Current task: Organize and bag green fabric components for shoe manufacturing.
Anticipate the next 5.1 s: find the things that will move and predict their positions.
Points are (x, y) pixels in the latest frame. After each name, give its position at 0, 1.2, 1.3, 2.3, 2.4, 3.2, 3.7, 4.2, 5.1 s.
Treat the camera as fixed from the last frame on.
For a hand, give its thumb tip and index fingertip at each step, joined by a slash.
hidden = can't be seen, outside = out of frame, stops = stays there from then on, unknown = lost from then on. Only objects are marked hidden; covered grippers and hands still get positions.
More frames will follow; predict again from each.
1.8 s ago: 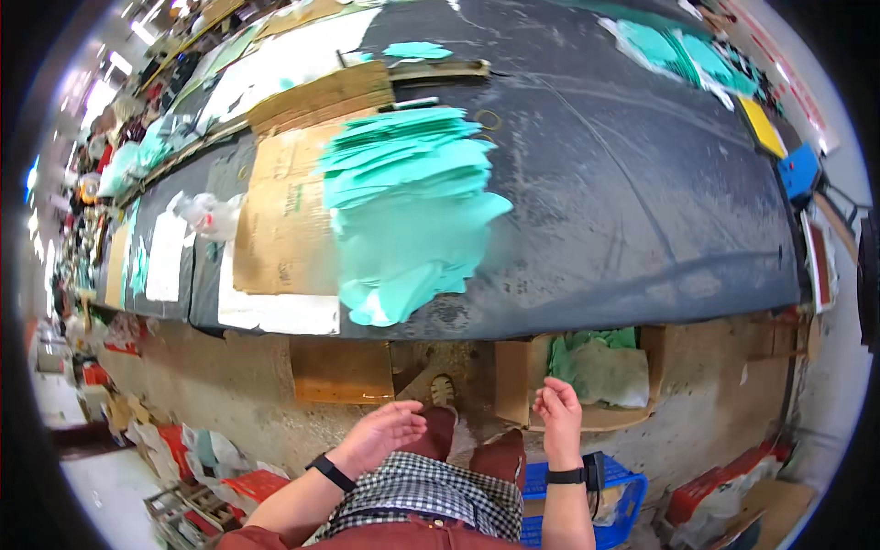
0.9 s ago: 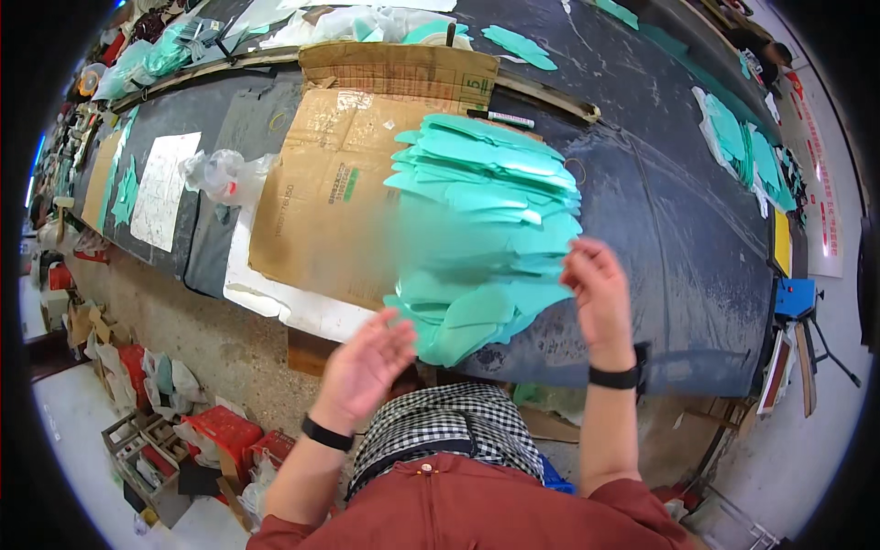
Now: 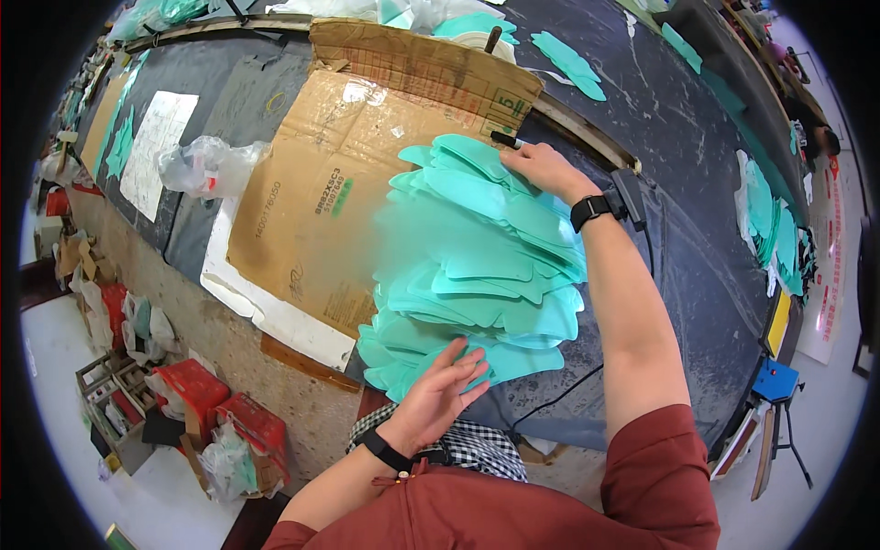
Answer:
thick stack of green fabric pieces: (484, 234) (464, 243) (467, 243) (483, 247) (485, 246) (503, 240) (577, 305) (555, 447) (512, 489)
left hand: (466, 367)/(464, 343) (474, 346)/(487, 338) (472, 343)/(488, 338) (493, 330)/(492, 304) (499, 331)/(499, 299) (508, 335)/(504, 304) (552, 415)/(566, 377) (503, 499)/(527, 462) (485, 516)/(492, 504)
right hand: (502, 157)/(515, 163) (489, 163)/(497, 161) (490, 163)/(500, 158) (497, 172)/(497, 193) (503, 174)/(499, 193) (528, 187)/(518, 187) (652, 271)/(627, 244) (621, 418)/(603, 395) (533, 488)/(528, 475)

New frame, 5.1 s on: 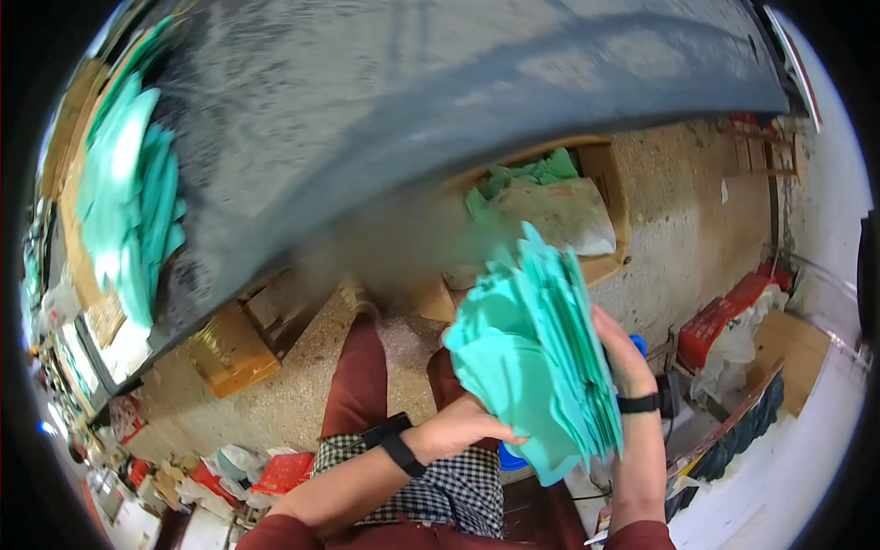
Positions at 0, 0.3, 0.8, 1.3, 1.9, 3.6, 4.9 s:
thick stack of green fabric pieces: (536, 351) (512, 305) (501, 278) (474, 244) (463, 242) (463, 242) hidden
left hand: (520, 437)/(533, 401) (495, 369)/(496, 346) (485, 318)/(478, 299) (454, 291)/(434, 279) (400, 340)/(395, 330) (382, 364)/(382, 351) (168, 315)/(216, 283)
right hand: (589, 318)/(572, 301) (540, 270)/(521, 267) (518, 250)/(497, 254) (475, 260)/(471, 257) (493, 249)/(489, 241) (563, 278)/(563, 269) (106, 67)/(122, 52)

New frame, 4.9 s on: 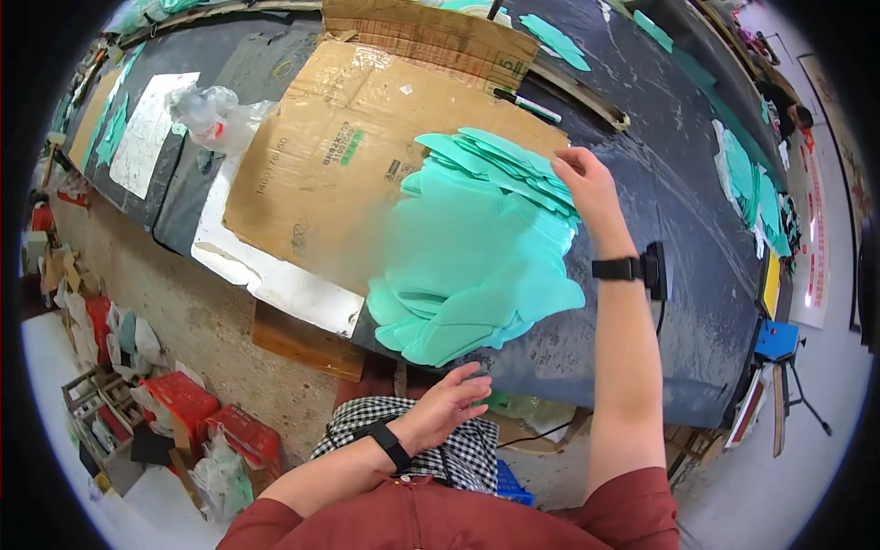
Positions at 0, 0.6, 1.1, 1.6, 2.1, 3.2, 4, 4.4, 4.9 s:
fanned stack of green fabric pieces: (478, 245) (474, 239) (476, 240) (473, 241) (476, 253) (471, 262) (480, 259) (547, 346) (532, 485)
left hand: (483, 386)/(479, 369) (456, 347)/(454, 327) (476, 336)/(475, 317) (478, 309)/(478, 292) (473, 311)/(475, 292) (475, 307)/(477, 284) (470, 315)/(479, 285) (513, 407)/(531, 373) (511, 505)/(518, 489)
right hand: (561, 160)/(563, 153) (515, 143)/(527, 155) (501, 147)/(512, 159) (495, 157)/(510, 174) (485, 183)/(498, 205) (481, 193)/(485, 201) (514, 197)/(495, 227) (601, 318)/(575, 321) (564, 481)/(546, 474)

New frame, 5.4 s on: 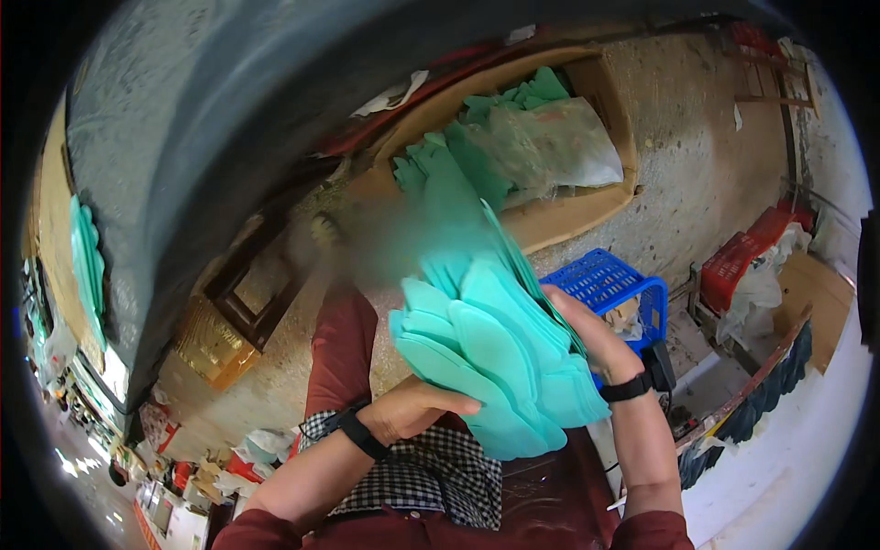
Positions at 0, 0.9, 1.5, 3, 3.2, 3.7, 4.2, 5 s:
fanned stack of green fabric pieces: (488, 344) (458, 185) (474, 188) stops
thin stack of green fabric pieces: (87, 261) (87, 261) (87, 261) (104, 298) (100, 295) (94, 293) (111, 333) (119, 358)
left hand: (477, 407)/(492, 361) (433, 242)/(416, 236) (415, 315)/(415, 300) (117, 335)/(125, 322) (115, 336)/(121, 325) (117, 336)/(121, 325) (133, 347)/(139, 320) (117, 354)/(141, 324)
right hand: (548, 292)/(523, 298) (471, 186)/(474, 187) (502, 231)/(498, 229) (91, 271)/(93, 237) (86, 277)/(89, 240) (79, 284)/(78, 253) (101, 379)/(82, 345) (128, 396)/(100, 367)

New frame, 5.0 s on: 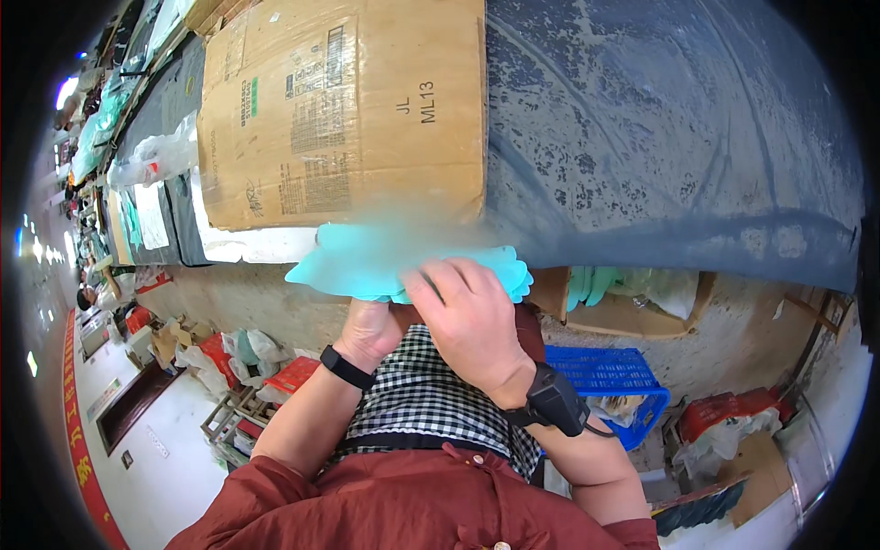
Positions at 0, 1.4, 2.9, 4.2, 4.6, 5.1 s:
thin stack of green fabric pieces: (406, 264) (550, 339) (585, 245) stops
left hand: (387, 255)/(411, 243) (541, 398)/(544, 326) (505, 354)/(500, 349) stops
right hand: (428, 302)/(415, 269) (557, 376)/(550, 342) (573, 263)/(581, 254) (605, 287)/(613, 270) (598, 286)/(599, 280) (594, 282)/(593, 282)

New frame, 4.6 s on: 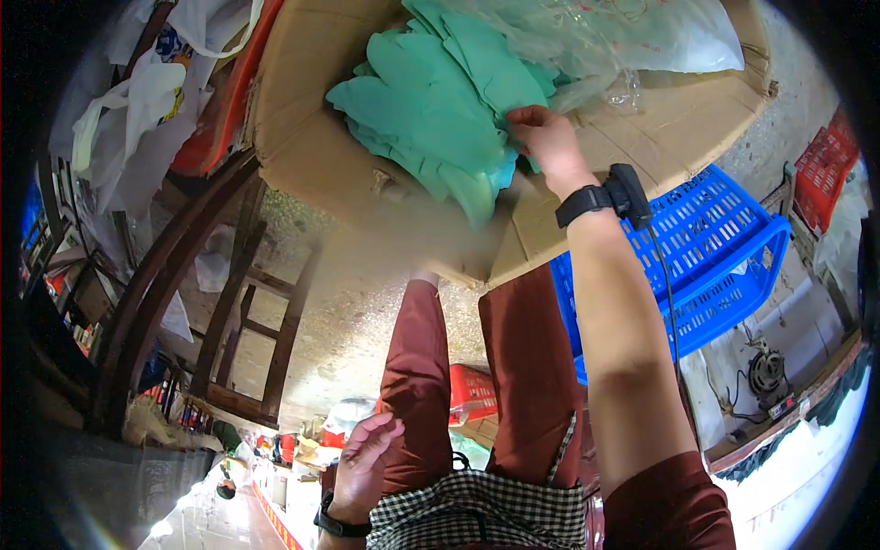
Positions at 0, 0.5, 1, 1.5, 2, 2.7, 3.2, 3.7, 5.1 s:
right hand: (518, 129)/(513, 117) (503, 133)/(508, 130) (515, 122)/(511, 125) (498, 139)/(516, 143) (493, 138)/(502, 140) (504, 136)/(507, 138) (525, 134)/(526, 138) (511, 137)/(513, 141) (478, 112)/(446, 85)

